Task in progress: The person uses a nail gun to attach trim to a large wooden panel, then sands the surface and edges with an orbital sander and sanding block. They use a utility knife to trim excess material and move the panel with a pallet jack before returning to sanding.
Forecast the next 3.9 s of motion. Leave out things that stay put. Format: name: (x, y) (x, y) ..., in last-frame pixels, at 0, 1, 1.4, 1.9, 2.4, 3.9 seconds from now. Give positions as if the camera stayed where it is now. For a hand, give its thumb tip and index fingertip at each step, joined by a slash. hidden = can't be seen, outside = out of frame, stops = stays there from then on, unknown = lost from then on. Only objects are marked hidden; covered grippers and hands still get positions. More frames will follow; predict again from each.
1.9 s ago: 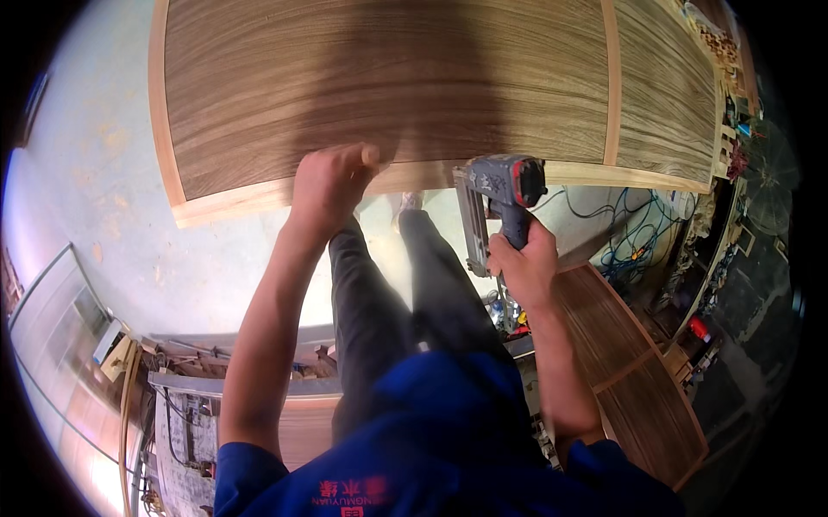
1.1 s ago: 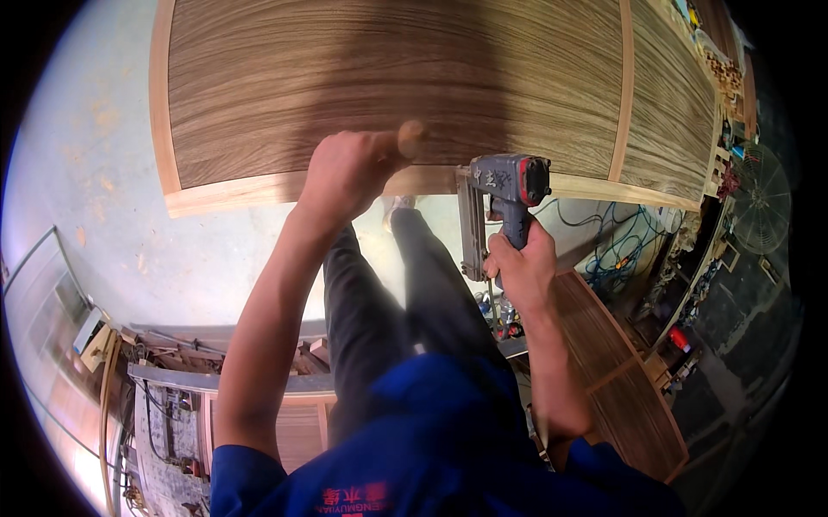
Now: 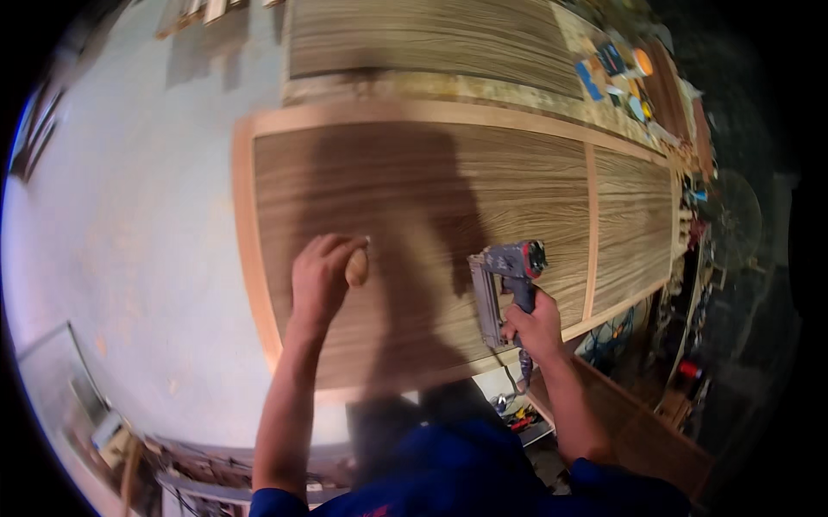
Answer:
grey and red pneumatic nail gun: (508, 275) (511, 144) (512, 143) (503, 257) (556, 412) (698, 224)
wooden-handled chisel: (357, 264) (444, 148) (445, 150) (378, 110) (481, 284) (685, 233)
dark grey air hose: (515, 385) (527, 275) (526, 273) (535, 349) (570, 374) (702, 271)
left hand: (353, 259)/(363, 241) (425, 133)/(440, 124) (420, 137)/(437, 125) (386, 124)/(383, 120) (475, 309)/(473, 309) (685, 246)/(681, 247)
right hand: (510, 309)/(507, 296) (510, 169)/(505, 163) (510, 167)/(507, 163) (507, 296)/(508, 289) (545, 436)/(549, 425) (696, 234)/(700, 231)

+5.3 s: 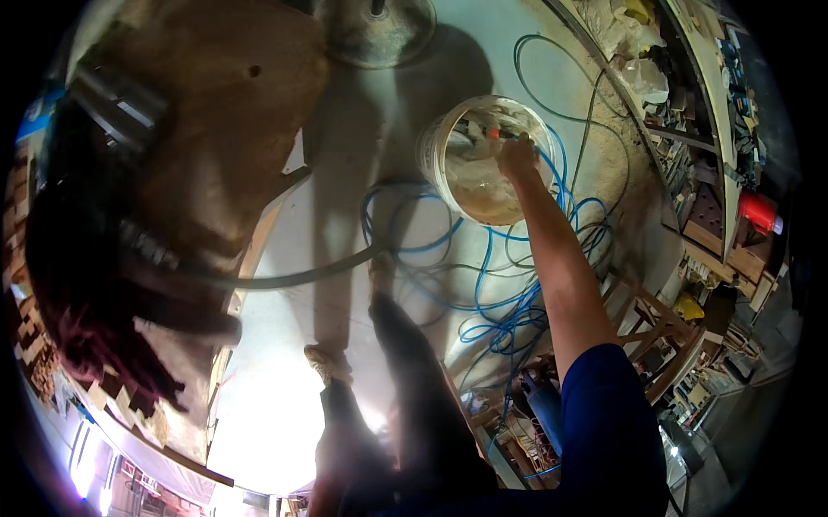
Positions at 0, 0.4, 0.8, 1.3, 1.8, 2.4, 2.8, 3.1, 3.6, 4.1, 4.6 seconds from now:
orbital sander with yellow pad: hidden hidden hidden (393, 409) (280, 513) (221, 478) (245, 492) (223, 480) (251, 496) (234, 482) (214, 477)
blue air hose: (498, 304) (498, 304) (498, 304) (453, 300) (513, 329) (457, 353) (448, 320) (459, 353) (444, 315) (449, 319) (411, 292)
left hand: (361, 437)/(353, 429) (337, 450)/(336, 447) (356, 446)/(353, 445) (466, 501)/(467, 462) outside (201, 470)/(185, 467) unknown
right hand: (506, 157)/(511, 148) (513, 136)/(513, 118) (522, 143)/(534, 156) (489, 468)/(495, 449) outside/(257, 514) (234, 481)/(217, 480) (260, 495)/(238, 492) (238, 484)/(220, 481) (264, 499)/(244, 495) (247, 486)/(227, 481) (233, 484)/(210, 481)

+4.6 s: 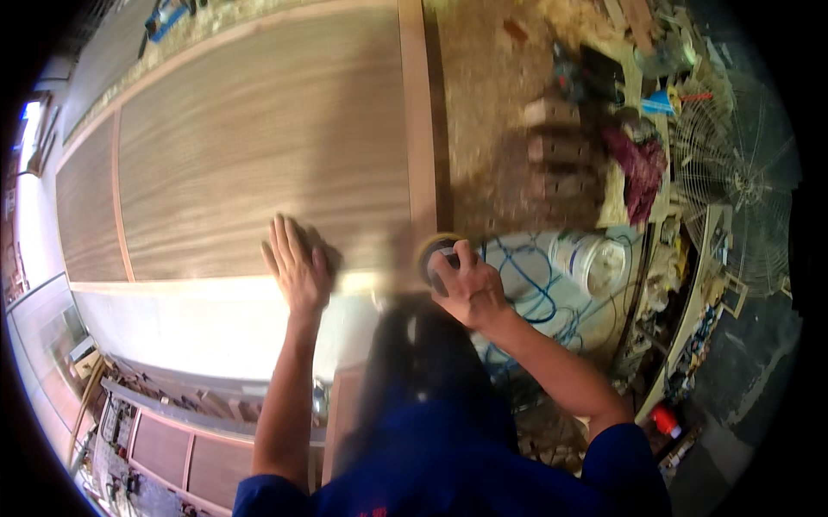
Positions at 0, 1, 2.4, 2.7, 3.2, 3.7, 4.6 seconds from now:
orbital sander with yellow pad: (442, 260) (442, 44) (95, 303) (77, 296) (71, 287) (72, 295) (67, 259)
left hand: (317, 246)/(288, 219) (323, 209)/(293, 182) (135, 365)/(136, 360) (125, 357)/(126, 352) (110, 350)/(113, 347) (112, 353)/(115, 351) (77, 295)/(85, 294)
right hand: (440, 285)/(436, 259) (446, 42)/(448, 11) (100, 308)/(91, 297) (82, 304)/(75, 293) (74, 295)/(69, 284) (75, 303)/(71, 293) (70, 268)/(66, 257)

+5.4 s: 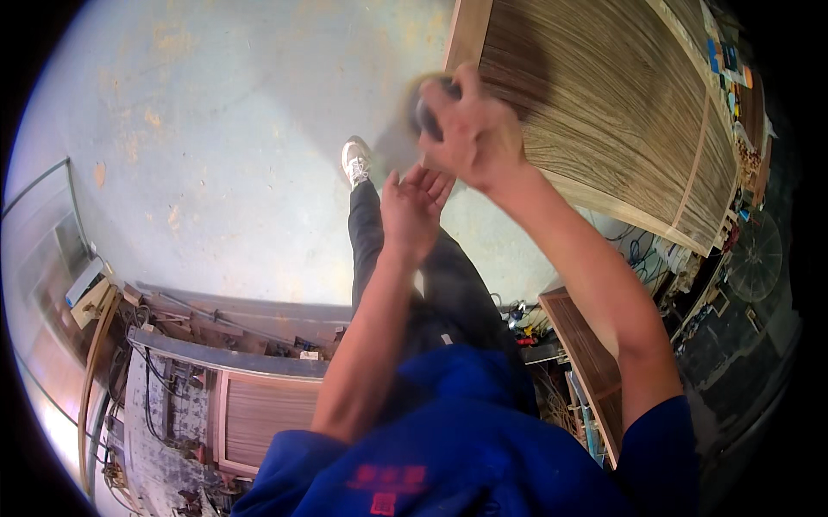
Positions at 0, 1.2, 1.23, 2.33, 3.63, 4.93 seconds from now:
orbital sander with yellow pad: (436, 106) (459, 75) (466, 70) (434, 151) (479, 189) (445, 184)
blue air hose: hidden hidden hidden (537, 255) (558, 267) (565, 276)
left hand: (397, 169)/(435, 152) (384, 161)/(434, 150) (390, 153)/(432, 149) (472, 21)/(459, 54) (462, 64)/(444, 95) (406, 55)/(427, 119)
right hand: (426, 127)/(428, 93) (454, 85)/(464, 49) (468, 90)/(479, 53) (411, 184)/(438, 150) (456, 209)/(483, 186) (418, 212)/(441, 175)

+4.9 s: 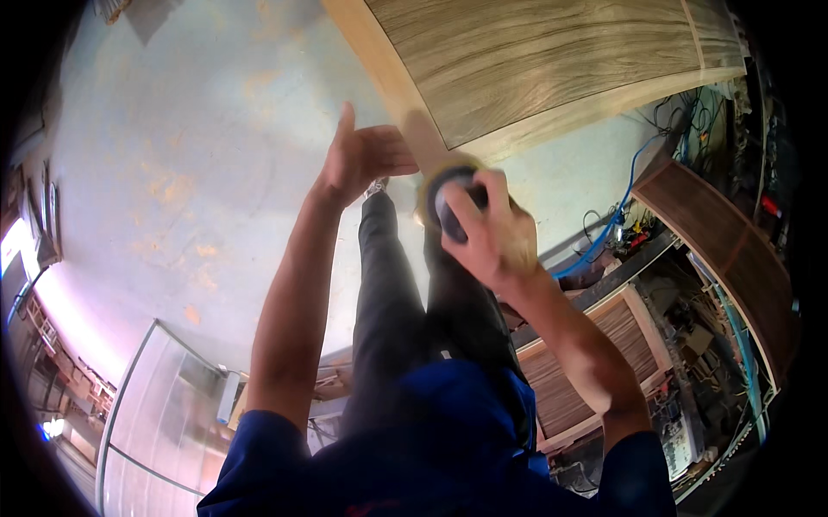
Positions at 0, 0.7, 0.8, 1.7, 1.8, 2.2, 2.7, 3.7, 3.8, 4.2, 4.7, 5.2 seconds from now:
orbital sander with yellow pad: (457, 198) (480, 260) (486, 261) (472, 165) (463, 173) (565, 230) (557, 278) (575, 237) (572, 228) (577, 226) (587, 216) (630, 239)
blue air hose: (615, 220) (623, 235) (625, 233) (617, 177) (606, 178) (624, 186) (626, 211) (642, 178) (639, 171) (640, 183) (650, 171) (651, 151)
left hand: (347, 102)/(410, 136) (399, 137)/(423, 154) (434, 153)/(425, 168) (360, 152)/(417, 159) (365, 152)/(418, 161) (455, 146)/(427, 143) (417, 159)/(424, 159) (443, 149)/(421, 149) (426, 159)/(413, 152) outside/(315, 10) outside (268, 17)/(237, 26)
right hand: (451, 233)/(446, 197) (474, 281)/(467, 250) (485, 290)/(481, 257) (476, 196)/(474, 160) (469, 203)/(465, 167) (566, 246)/(575, 221) (553, 294)/(564, 269) (571, 254)/(585, 222) (569, 255)/(580, 222) (576, 245)/(586, 211) (582, 236)/(592, 197) (624, 254)/(636, 230)

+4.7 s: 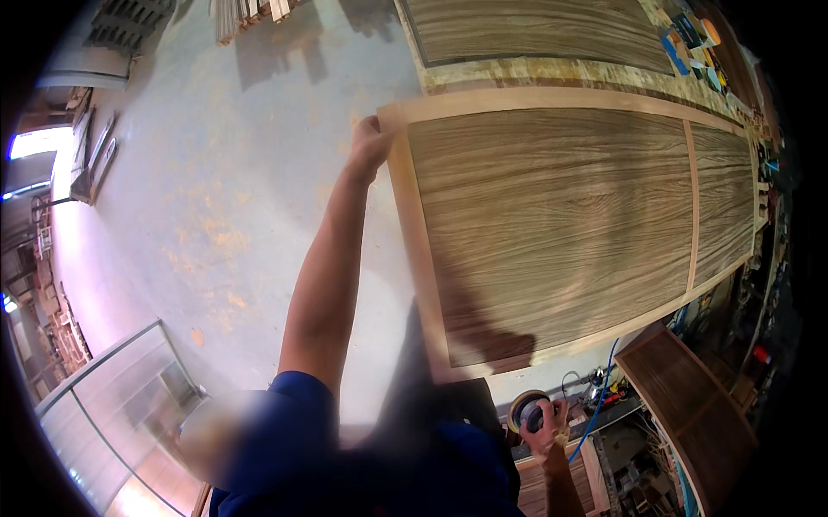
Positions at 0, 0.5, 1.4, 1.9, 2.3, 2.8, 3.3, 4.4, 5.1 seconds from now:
orbital sander with yellow pad: (532, 414) (572, 422) (729, 352) (771, 256) (773, 183) (768, 167) hidden hidden hidden
blue air hose: (605, 377) (627, 347) (700, 311) (750, 274) (764, 244) (753, 252) (762, 253) stops
left hand: (405, 121)/(397, 126) (369, 202)/(344, 195) (704, 250)/(710, 231) (735, 242)/(741, 216) (739, 254)/(739, 216) (741, 255)/(739, 218) (771, 219)/(769, 201) (761, 335)/(766, 336) (764, 341)/(763, 339)
right hand: (525, 424)/(539, 404) (563, 431)/(580, 417) (728, 363)/(729, 348) (771, 264)/(774, 251) (775, 189)/(775, 180) (767, 167)/(768, 157) (770, 212)/(771, 207) (733, 241)/(723, 241) (730, 275)/(728, 276)

